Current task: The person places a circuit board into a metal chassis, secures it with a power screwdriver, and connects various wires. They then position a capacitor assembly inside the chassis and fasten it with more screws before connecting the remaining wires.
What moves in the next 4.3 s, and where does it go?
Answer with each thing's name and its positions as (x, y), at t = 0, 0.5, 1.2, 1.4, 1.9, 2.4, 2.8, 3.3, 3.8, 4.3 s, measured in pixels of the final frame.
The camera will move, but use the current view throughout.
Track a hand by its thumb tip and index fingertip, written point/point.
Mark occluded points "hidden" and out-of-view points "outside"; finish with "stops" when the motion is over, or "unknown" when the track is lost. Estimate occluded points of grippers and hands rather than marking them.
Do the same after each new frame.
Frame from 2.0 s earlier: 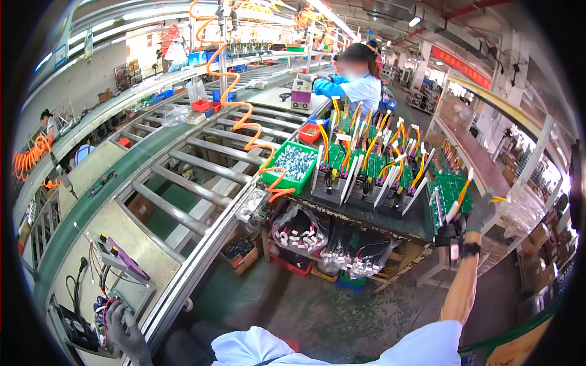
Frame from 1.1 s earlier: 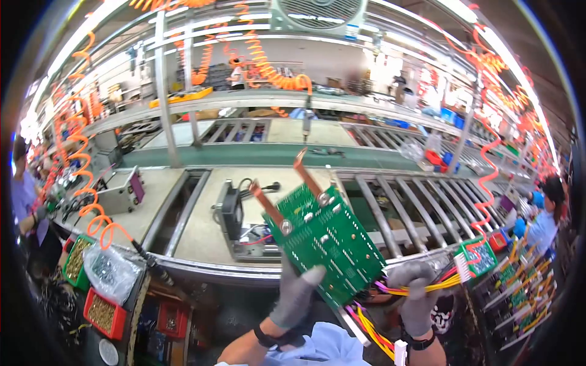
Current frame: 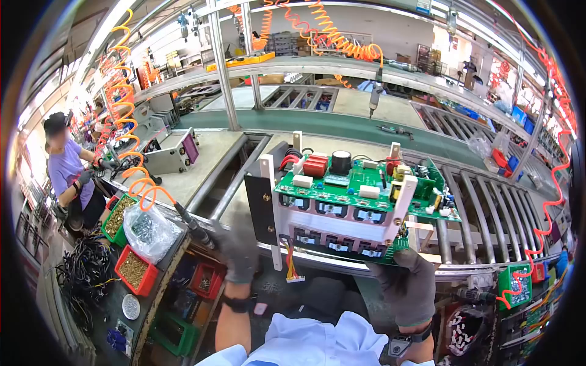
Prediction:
green circuit board assembly: (353, 206) (348, 203) (289, 196) (268, 186) (276, 172) (344, 150) (343, 156) (346, 156) (342, 161) (368, 176)
left hand: (212, 222)/(243, 200) (249, 245)/(315, 243) (292, 244)/(253, 210) (288, 228)/(255, 200) (291, 220)/(250, 196) (281, 174)/(305, 167) (294, 170)/(321, 173) (303, 163)/(323, 168) (298, 164)/(320, 167) (342, 178)/(343, 180)
right hand: (402, 254)/(387, 237) (393, 253)/(383, 236) (349, 286)/(347, 230) (402, 223)/(418, 179) (383, 200)/(388, 189) (426, 163)/(413, 169) (435, 168)/(420, 173) (439, 172)/(426, 175) stops

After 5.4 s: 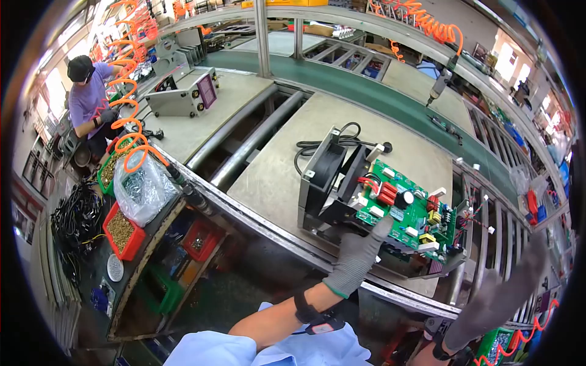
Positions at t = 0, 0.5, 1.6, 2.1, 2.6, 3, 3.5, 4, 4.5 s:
green circuit board assembly: (401, 212) (376, 199) (400, 215) (395, 209) (391, 207) (385, 204) (389, 212) (413, 221) (413, 221)
left hand: (389, 220)/(377, 222) (321, 245)/(321, 235) (337, 240)/(332, 237) (337, 240)/(332, 237) (330, 239)/(328, 233) (330, 232)/(327, 192) (312, 250)/(312, 240) (330, 258)/(331, 246) (324, 241)/(323, 234)
right hand: (491, 263)/(531, 242) (369, 227)/(382, 156) (382, 230)/(393, 181) (385, 229)/(388, 179) (377, 229)/(381, 174) (367, 223)/(376, 175) (366, 227)/(378, 180) (395, 277)/(418, 253) (422, 273)/(426, 279)

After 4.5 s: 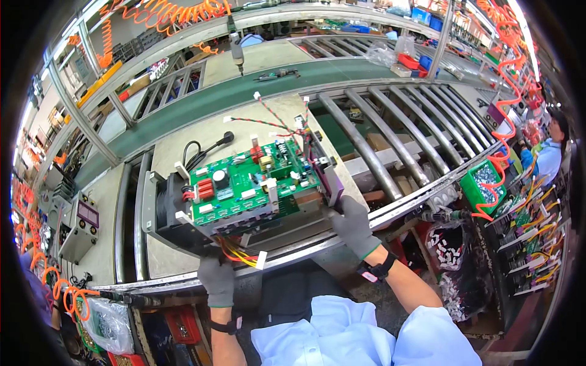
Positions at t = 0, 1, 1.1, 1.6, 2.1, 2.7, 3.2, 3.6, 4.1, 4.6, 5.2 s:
pneumatic screwdriver with orange hose: (133, 300) (133, 300) (133, 300) (133, 300) (133, 300) (133, 300) (133, 300) (130, 300) (136, 303) (160, 318) (216, 343)
left hand: (227, 255)/(221, 250) (216, 263)/(220, 244) (209, 268)/(211, 254) (241, 281)/(243, 267) (269, 269)/(271, 264) (263, 266)/(263, 257) (184, 302)/(185, 297) (124, 312)/(131, 303) (152, 298)/(144, 295) (156, 294)/(156, 292) (209, 356)/(213, 332)
right hand: (324, 207)/(335, 207) (414, 250)/(418, 253) (425, 249)/(427, 254) (455, 253)/(456, 257) (461, 246)/(461, 249) (482, 185)/(485, 174) (455, 155)/(455, 146) (450, 151)/(450, 143) (462, 156)/(462, 148) (484, 178)/(485, 169) (484, 177)/(484, 170)

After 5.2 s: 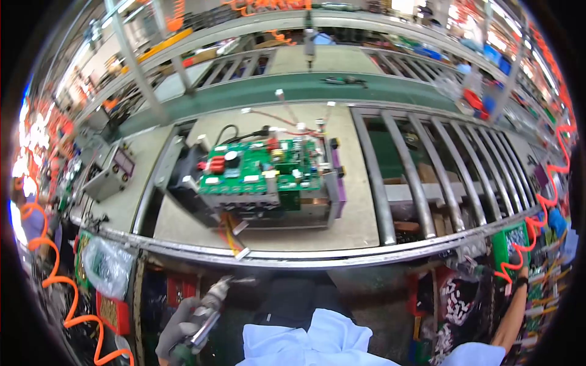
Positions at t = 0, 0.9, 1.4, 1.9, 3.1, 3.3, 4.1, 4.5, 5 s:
pneumatic screwdriver with orange hose: (203, 320) (250, 281) (253, 281) (243, 278) (238, 276) (233, 275) (236, 265) (245, 264) (254, 258)
left hand: (191, 330)/(205, 309) (281, 283)/(281, 279) (278, 281)/(282, 279) (270, 279)/(279, 275) (274, 290)/(281, 282) (272, 290)/(279, 281) (282, 270)/(287, 268) (290, 264)/(293, 263) (299, 257)/(298, 256)
right hand: (516, 240)/(517, 232) (523, 242)/(520, 239) (553, 237)/(558, 233) (336, 240)/(333, 232) (320, 234)/(320, 241) (318, 233)/(319, 240) (332, 201)/(360, 183) (323, 196)/(346, 191) (326, 199)/(346, 191)

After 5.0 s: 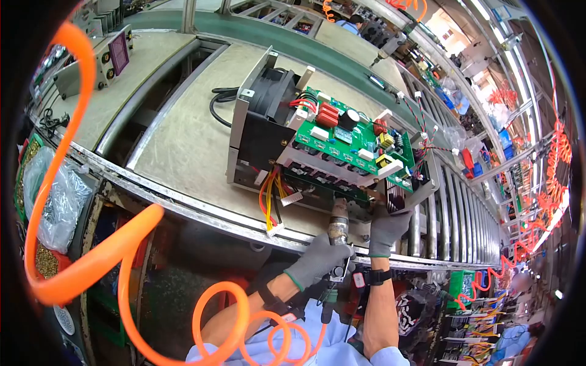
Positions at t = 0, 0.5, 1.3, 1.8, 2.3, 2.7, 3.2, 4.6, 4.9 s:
pneumatic screwdriver with orange hose: (336, 249) (340, 251) (341, 255) (328, 278) (335, 275) (359, 251) (366, 243) (351, 243) (321, 290)
left hand: (353, 250)/(346, 248) (356, 250)/(348, 248) (355, 247)/(349, 244) (336, 274)/(336, 275) (347, 275)/(342, 270) (367, 235)/(367, 236) (371, 221)/(370, 227) (364, 212)/(362, 216) (340, 275)/(336, 285)
right hand: (381, 199)/(400, 198) (381, 199)/(400, 199) (379, 229)/(390, 220) (379, 228)/(371, 231) (376, 222)/(369, 233) (372, 220)/(388, 210) (367, 217)/(374, 213) (369, 220)/(377, 208) (370, 221)/(378, 207)

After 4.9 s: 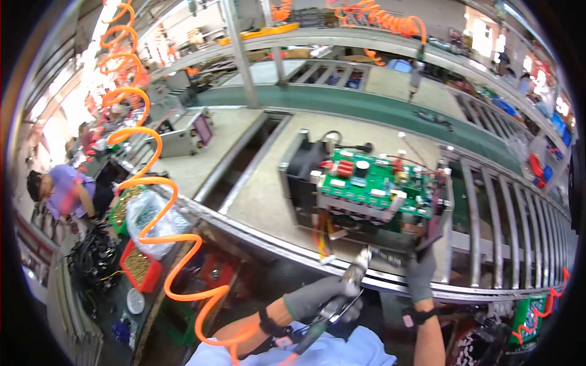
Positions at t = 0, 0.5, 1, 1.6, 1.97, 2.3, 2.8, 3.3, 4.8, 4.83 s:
pneumatic screwdriver with orange hose: (337, 297) (217, 273) (194, 218) stops
beige pallet board: (334, 188) (334, 188) (328, 195) (372, 190) (387, 192) (426, 211) (524, 226) hidden hidden hidden
metal chassis with purple panel: (179, 135) (179, 135) (179, 135) (179, 135) (179, 135) (179, 135) (179, 135) (179, 135) (358, 157) (360, 158)
beige pallet board: (197, 156) (197, 156) (197, 156) (197, 156) (197, 156) (198, 150) (212, 133) (218, 146) (346, 204) (347, 205)
left hand: (356, 288)/(357, 299) (216, 263)/(222, 266) (198, 218)/(201, 218) (203, 225)/(215, 226) (213, 213)/(208, 200) (210, 199)/(201, 194) (211, 179)/(201, 179) (230, 179)/(215, 178) (251, 209)/(248, 189) (253, 209)/(251, 189)
right hand: (413, 252)/(421, 238) (357, 275)/(367, 255) (250, 243)/(254, 228) (225, 222)/(233, 219) (247, 231)/(260, 228) (355, 270)/(363, 262) (491, 272)/(497, 268) (479, 272)/(482, 266) (366, 176)/(374, 160) (367, 176)/(377, 163)

